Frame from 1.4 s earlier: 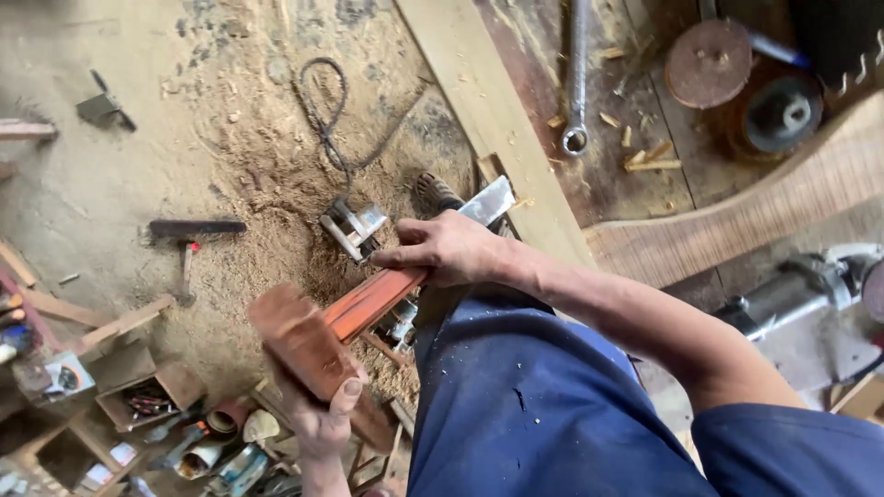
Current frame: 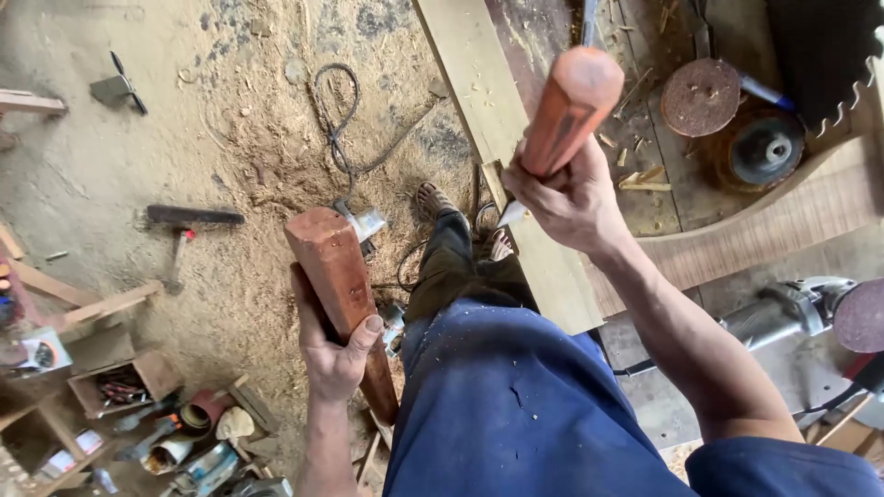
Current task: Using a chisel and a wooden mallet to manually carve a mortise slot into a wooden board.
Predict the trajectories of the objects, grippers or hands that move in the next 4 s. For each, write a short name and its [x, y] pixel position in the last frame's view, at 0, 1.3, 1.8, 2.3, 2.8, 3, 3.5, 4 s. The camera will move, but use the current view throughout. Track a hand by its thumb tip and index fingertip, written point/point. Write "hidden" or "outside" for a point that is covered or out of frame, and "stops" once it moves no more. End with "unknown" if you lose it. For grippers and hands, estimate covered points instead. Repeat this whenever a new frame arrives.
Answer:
wide chisel with orange wooden handle: [552, 138] [556, 164] [531, 194] [530, 199] [607, 89] [580, 107] [408, 240] [486, 194]
tapered reddish wooden mallet: [345, 304] [355, 332] [361, 329] [104, 406] [590, 313] [397, 256] [306, 217] [309, 239]
left hand: [379, 316]/[300, 264] [384, 342]/[297, 288] [394, 348]/[305, 286] [396, 410]/[373, 425] [562, 342]/[637, 257] [414, 299]/[364, 190] [334, 225]/[293, 157] [340, 265]/[256, 187]
right hand: [504, 177]/[525, 139] [508, 191]/[529, 206] [496, 221]/[506, 202] [508, 223]/[523, 218] [530, 127]/[552, 119] [559, 159]/[575, 122] [387, 261]/[407, 223] [474, 209]/[496, 198]

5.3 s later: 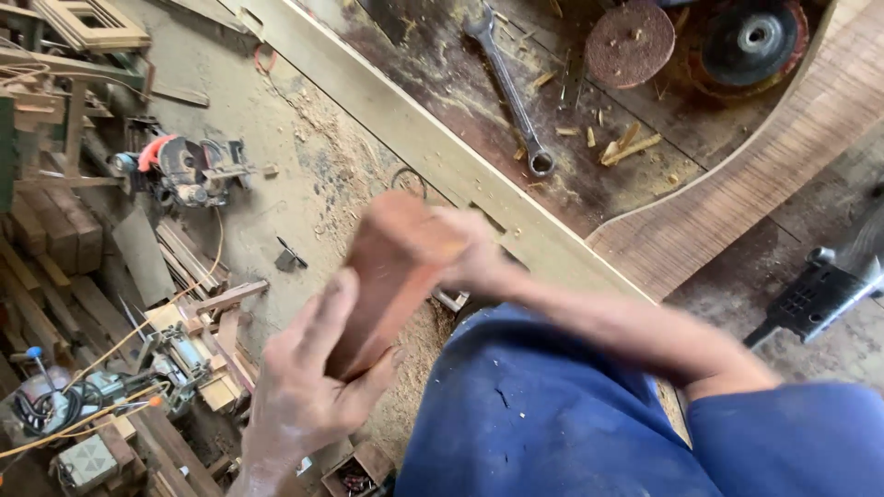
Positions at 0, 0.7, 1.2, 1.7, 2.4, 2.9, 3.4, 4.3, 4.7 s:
wide chisel with orange wooden handle: hidden [427, 268] [151, 138] [269, 46] outside outside outside outside outside
tapered reddish wooden mallet: [384, 290] [371, 315] [368, 320] [365, 303] [260, 1] outside stops
left hand: [391, 359]/[332, 283] [381, 339]/[357, 328] [381, 333]/[367, 317] [384, 315]/[368, 306] [262, 30]/outside [232, 21]/outside [205, 64]/[215, 32] [135, 1]/outside [125, 1]/outside
right hand: [415, 268]/[427, 253] [431, 284]/[426, 270] [149, 162]/[155, 159] outside/[271, 11] outside outside outside outside outside

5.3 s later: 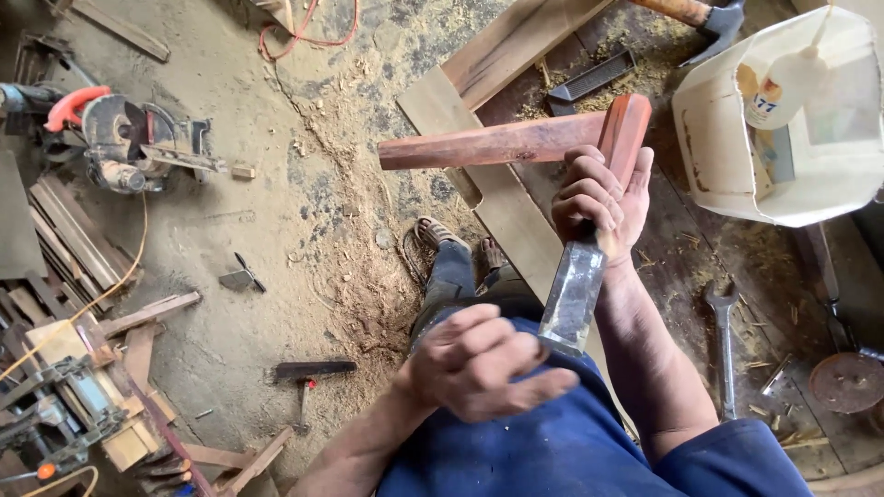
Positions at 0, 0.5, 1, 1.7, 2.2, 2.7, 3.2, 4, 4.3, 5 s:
wide chisel with orange wooden handle: [594, 221] [656, 206] [676, 185] [437, 97] [384, 141] [408, 158] [429, 163] [457, 207] [433, 208] [459, 138]
tapered reddish wooden mallet: [504, 142] [504, 142] [526, 138] [223, 302] [235, 302] [247, 301] [198, 266] [408, 193] outside [257, 240]
left hand: [549, 358]/[565, 369] [443, 236]/[445, 242] [449, 193]/[440, 179] [309, 327]/[298, 320] [317, 325]/[311, 322] [327, 326]/[319, 324] [307, 311]/[283, 290] [360, 340]/[312, 271] [343, 334]/[304, 251] [305, 386]/[186, 325]
right hand: [648, 145]/[607, 167] [732, 146]/[660, 157] [667, 190]/[654, 172] [384, 90]/[404, 77] [374, 186]/[360, 137] [390, 204]/[393, 176] [408, 212]/[415, 187] [445, 238]/[435, 214] [445, 238]/[427, 209] [438, 173]/[459, 164]

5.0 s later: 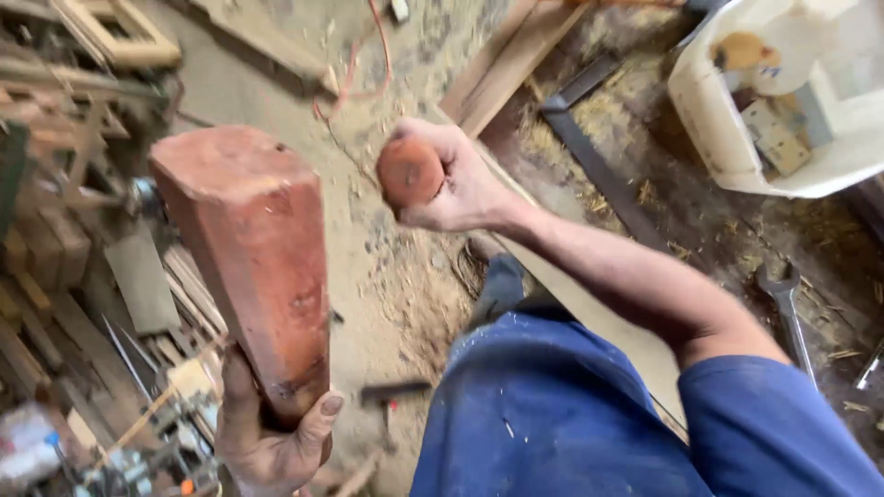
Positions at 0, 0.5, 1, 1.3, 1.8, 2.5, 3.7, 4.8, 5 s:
wide chisel with orange wooden handle: [413, 174] [396, 226] [404, 269] [405, 272] [418, 230] [445, 214] [387, 127] [401, 175] [382, 180]
tapered reddish wooden mallet: [269, 283] [275, 304] [266, 298] [268, 298] [171, 259] [373, 212] [353, 338] [334, 216] [179, 432]
left hand: [331, 401]/[231, 356] [336, 405]/[244, 361] [335, 397]/[241, 355] [333, 395]/[244, 350] [347, 376]/[304, 322] [363, 342]/[306, 263] [392, 364]/[374, 347] [345, 303]/[262, 252] [322, 335]/[271, 272]
right hand: [402, 205]/[415, 196] [404, 256]/[397, 236] [409, 292]/[410, 267] [411, 294]/[409, 272] [425, 269]/[416, 246] [453, 249]/[455, 226] [365, 148]/[396, 150] [374, 200]/[373, 198] [383, 213]/[365, 184]

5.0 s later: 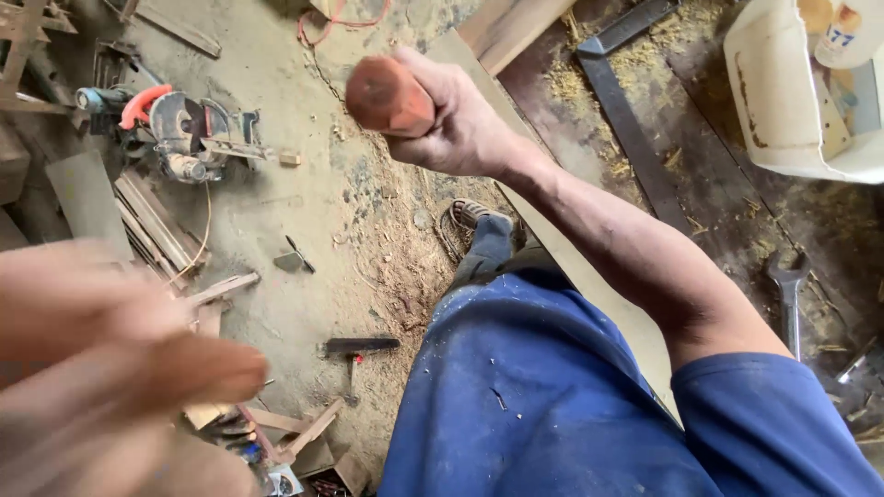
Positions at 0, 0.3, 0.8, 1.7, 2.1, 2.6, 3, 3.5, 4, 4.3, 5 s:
wide chisel with orange wooden handle: [396, 101] [438, 120] [396, 78] [400, 79] [397, 71] [391, 88] [383, 81] [375, 119] [378, 115] [378, 114] [370, 116]
tapered reddish wooden mallet: [124, 380] [372, 119] [164, 189] [163, 161] [163, 153] [160, 143] [170, 143] [178, 156] [180, 155] [182, 153] [192, 159]
left hand: [315, 277]/[256, 191] [341, 257]/[276, 165] [275, 345]/[87, 280] [275, 316]/[102, 235] [275, 304]/[106, 223] [276, 292]/[93, 207] [283, 299]/[93, 209] [287, 300]/[120, 220] [291, 301]/[124, 219] [291, 299]/[126, 216] [291, 299]/[137, 218]
right hand: [394, 142]/[375, 103] [406, 122]/[426, 129] [395, 120]/[370, 74] [399, 115]/[398, 89] [390, 110]/[371, 59] [388, 123]/[364, 70] [384, 121]/[357, 81] [377, 146]/[385, 121] [380, 144]/[386, 116] [385, 141]/[385, 116] [376, 142]/[379, 117]

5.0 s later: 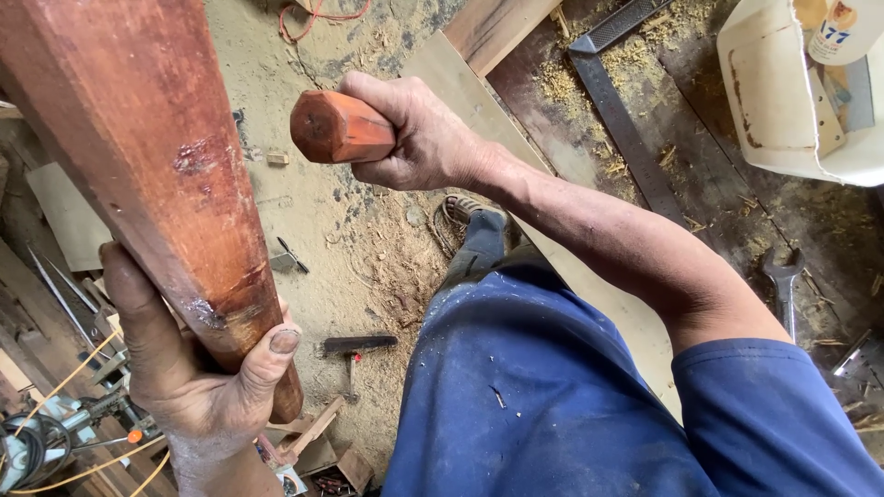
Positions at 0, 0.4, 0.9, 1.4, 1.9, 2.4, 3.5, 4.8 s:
wide chisel with orange wooden handle: [354, 130] [346, 153] [362, 136] [362, 136] [372, 136] [392, 124] [431, 77] [358, 211]
tapered reddish wooden mallet: [166, 186] [169, 191] [181, 191] [178, 188] [180, 193] [61, 442] [366, 325] [344, 310]
left hand: [280, 324]/[110, 252] [281, 323]/[116, 248] [285, 323]/[124, 247] [284, 323]/[124, 245] [292, 328]/[135, 255] [175, 447]/[229, 396] [403, 349]/[388, 338] [369, 319]/[348, 313]
right hand: [361, 155]/[363, 131] [341, 175]/[333, 149] [358, 164]/[347, 128] [361, 167]/[353, 129] [364, 162]/[349, 133] [389, 153]/[377, 127] [402, 117]/[431, 70] [327, 243]/[276, 202]

